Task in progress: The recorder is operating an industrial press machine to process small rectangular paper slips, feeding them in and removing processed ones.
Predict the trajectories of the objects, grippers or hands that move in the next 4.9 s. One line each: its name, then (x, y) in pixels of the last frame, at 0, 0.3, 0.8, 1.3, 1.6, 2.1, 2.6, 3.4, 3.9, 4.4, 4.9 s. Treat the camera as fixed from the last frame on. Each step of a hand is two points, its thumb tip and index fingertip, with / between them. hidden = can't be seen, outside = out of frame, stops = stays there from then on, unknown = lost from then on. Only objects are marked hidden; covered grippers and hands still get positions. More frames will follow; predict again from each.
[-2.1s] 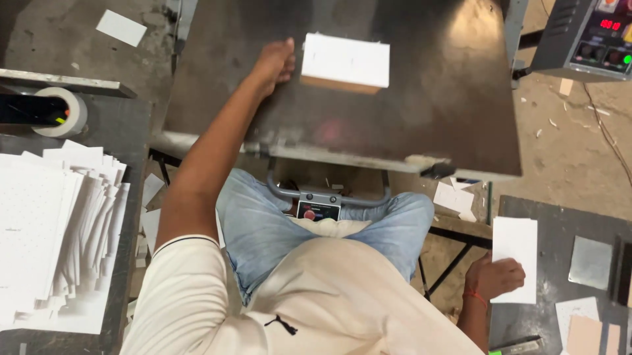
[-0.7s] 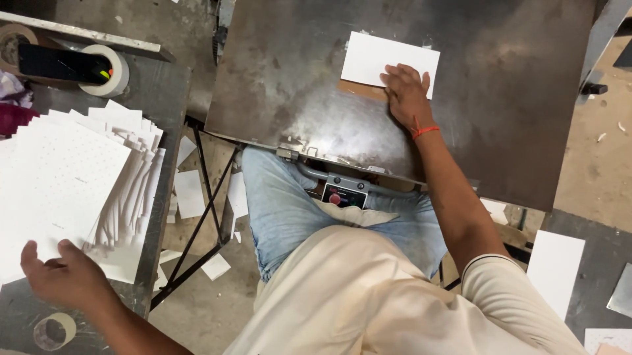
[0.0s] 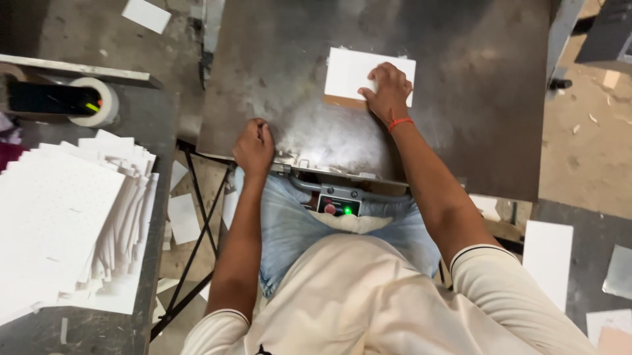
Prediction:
white paper slip: (368, 77) (387, 79) outside hidden hidden hidden (396, 54) (104, 142) (77, 214) stops
white paper slip: (546, 264) (546, 264) (546, 264) (576, 297) (565, 297) (568, 298) (569, 286) (430, 118) (371, 78) stops
left hand: (267, 125)/(265, 121) (279, 123)/(277, 119) (295, 106)/(295, 91) (321, 176)/(323, 176) (317, 175)/(319, 176) (337, 161)/(337, 161) (347, 34)/(343, 42) (82, 191)/(55, 189) (79, 252)/(68, 245) (116, 224)/(95, 228) (125, 231)/(98, 237)
right hand: (360, 93)/(370, 82) (372, 90)/(381, 81) (528, 267)/(556, 289) (545, 285)/(564, 298) (528, 285)/(552, 289) (538, 285)/(538, 293) (537, 279)/(557, 278) (430, 136)/(424, 125) (370, 101)/(364, 91) (362, 97)/(368, 89) (400, 144)/(399, 137)

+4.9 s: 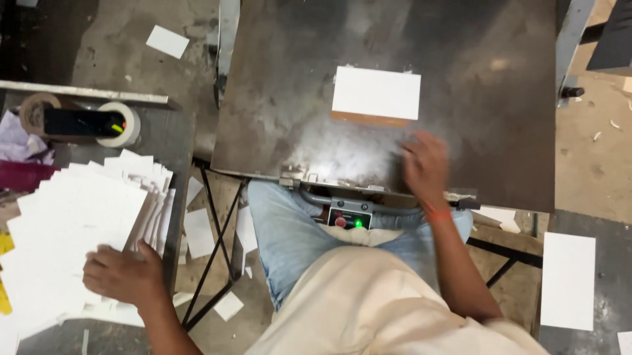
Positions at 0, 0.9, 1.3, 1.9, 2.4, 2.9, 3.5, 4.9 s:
white paper slip: (376, 94) hidden hidden hidden (385, 78) (361, 82) (88, 233) (95, 241)
white paper slip: (569, 281) (580, 297) (597, 304) (591, 302) (585, 286) (591, 248) (376, 95) (422, 64)
left hand: (140, 252)/(115, 260) (298, 182)/(297, 177) (314, 185)/(319, 184) (336, 121)/(337, 125) (345, 60)/(344, 68) (319, 85)/(319, 86) (58, 285)/(26, 290) (131, 240)/(113, 249)
right hand: (408, 153)/(406, 146) (567, 285)/(575, 288) (561, 298)/(562, 304) (554, 291)/(568, 289) (551, 280)/(570, 277) (582, 251)/(580, 239) (378, 116)/(364, 104) (415, 161)/(412, 156)

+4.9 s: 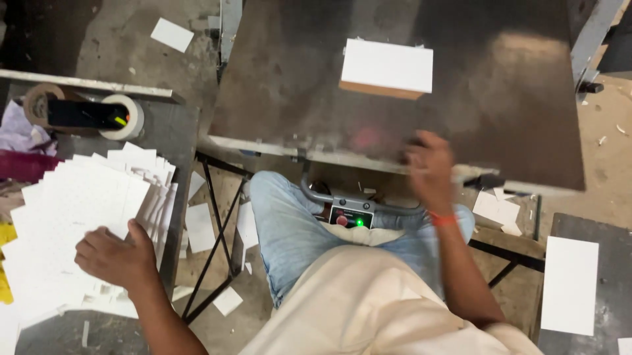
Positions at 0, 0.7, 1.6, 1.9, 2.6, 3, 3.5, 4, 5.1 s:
white paper slip: (387, 67) (387, 67) (387, 67) (387, 67) (372, 74) (155, 136) (92, 220) stops
white paper slip: (570, 285) (571, 275) (575, 282) (573, 277) (593, 208) (417, 109) (372, 87) (374, 81) hidden
left hand: (131, 233)/(114, 241) (137, 243)/(114, 256) (356, 211)/(357, 202) (387, 105)/(386, 104) (340, 69)/(337, 72) (129, 172)/(117, 167) (112, 236)/(90, 234) (122, 229)/(106, 226) (136, 233)/(114, 242)
right hand: (413, 155)/(410, 150) (554, 257)/(568, 260) (548, 258)/(566, 267) (552, 276)/(559, 281) (594, 218)/(591, 208) (419, 130)/(410, 118) (375, 108)/(367, 98) (368, 103)/(371, 94) (542, 273)/(576, 286)

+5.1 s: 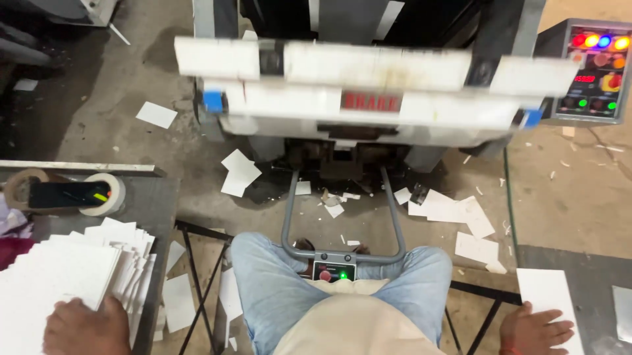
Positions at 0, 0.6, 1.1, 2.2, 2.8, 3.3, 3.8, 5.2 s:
white paper slip: hidden hidden hidden (293, 143) (65, 292) stops
white paper slip: (549, 311) (555, 307) (564, 314) (528, 251) (339, 141) (332, 140) (331, 137) hidden
left hand: (113, 305)/(90, 317) (172, 270)/(156, 268) (346, 231)/(348, 231) (252, 159)/(250, 156) (59, 342)/(33, 352) (98, 311)/(87, 309) (101, 309)/(85, 305) (104, 324)/(89, 326)
right hand: (526, 303)/(562, 313) (545, 310)/(562, 307) (536, 316)/(558, 313) (532, 267)/(524, 264) (348, 160)/(338, 150) (341, 158)/(334, 151) (338, 152)/(337, 147) (519, 300)/(547, 310)

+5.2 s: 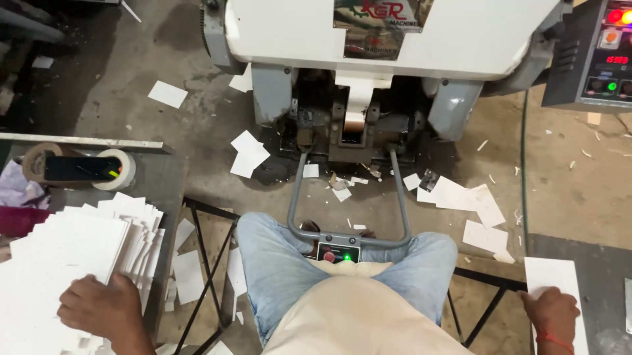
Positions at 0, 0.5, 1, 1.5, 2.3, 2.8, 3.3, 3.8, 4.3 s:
white paper slip: hidden hidden (356, 73) (347, 111) (79, 253) stops
white paper slip: (555, 301) (554, 301) (556, 284) (573, 216) (347, 118) (350, 117) (349, 122) (356, 78) (356, 78)
white paper slip: hidden hidden hidden hidden (539, 280) (539, 280) (539, 280) (539, 280) (552, 290)
left hand: (113, 290)/(99, 291) (279, 217)/(276, 210) (323, 96)/(326, 100) (321, 116)/(322, 117) (84, 289)/(54, 290) (108, 267)/(103, 266) (111, 276)/(100, 273) (119, 275)/(107, 276) (118, 277)/(104, 281)
right hand: (522, 291)/(549, 303) (528, 297)/(551, 293) (533, 297)/(539, 298) (565, 252)/(561, 236) (351, 137)/(346, 131) (355, 134)/(352, 128) (337, 134)/(355, 125) (535, 199)/(538, 197) (531, 278)/(544, 277)

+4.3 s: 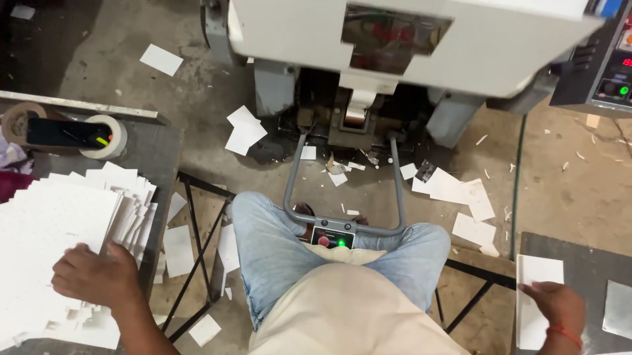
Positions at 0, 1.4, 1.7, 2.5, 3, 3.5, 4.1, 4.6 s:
white paper slip: (370, 71) (370, 71) (362, 103) (55, 236) (78, 230) stops
white paper slip: (542, 299) (543, 294) (567, 275) (354, 112) (361, 107) (364, 112) (367, 69) (367, 69)
white paper slip: hidden hidden hidden (532, 286) (532, 286) (532, 286) (532, 286) (551, 297)
left hand: (110, 257)/(95, 260) (324, 71)/(327, 73) (333, 94)/(331, 100) (60, 279)/(9, 288) (112, 233)/(91, 246) (120, 233)/(103, 233) (116, 253)/(86, 252) (258, 197)/(252, 189)
right hand: (522, 286)/(535, 285) (521, 297)/(522, 304) (564, 303)/(562, 287) (358, 133)/(351, 124) (360, 123)/(361, 120) (348, 123)/(363, 122) (506, 281)/(532, 296) (526, 292)/(545, 295)

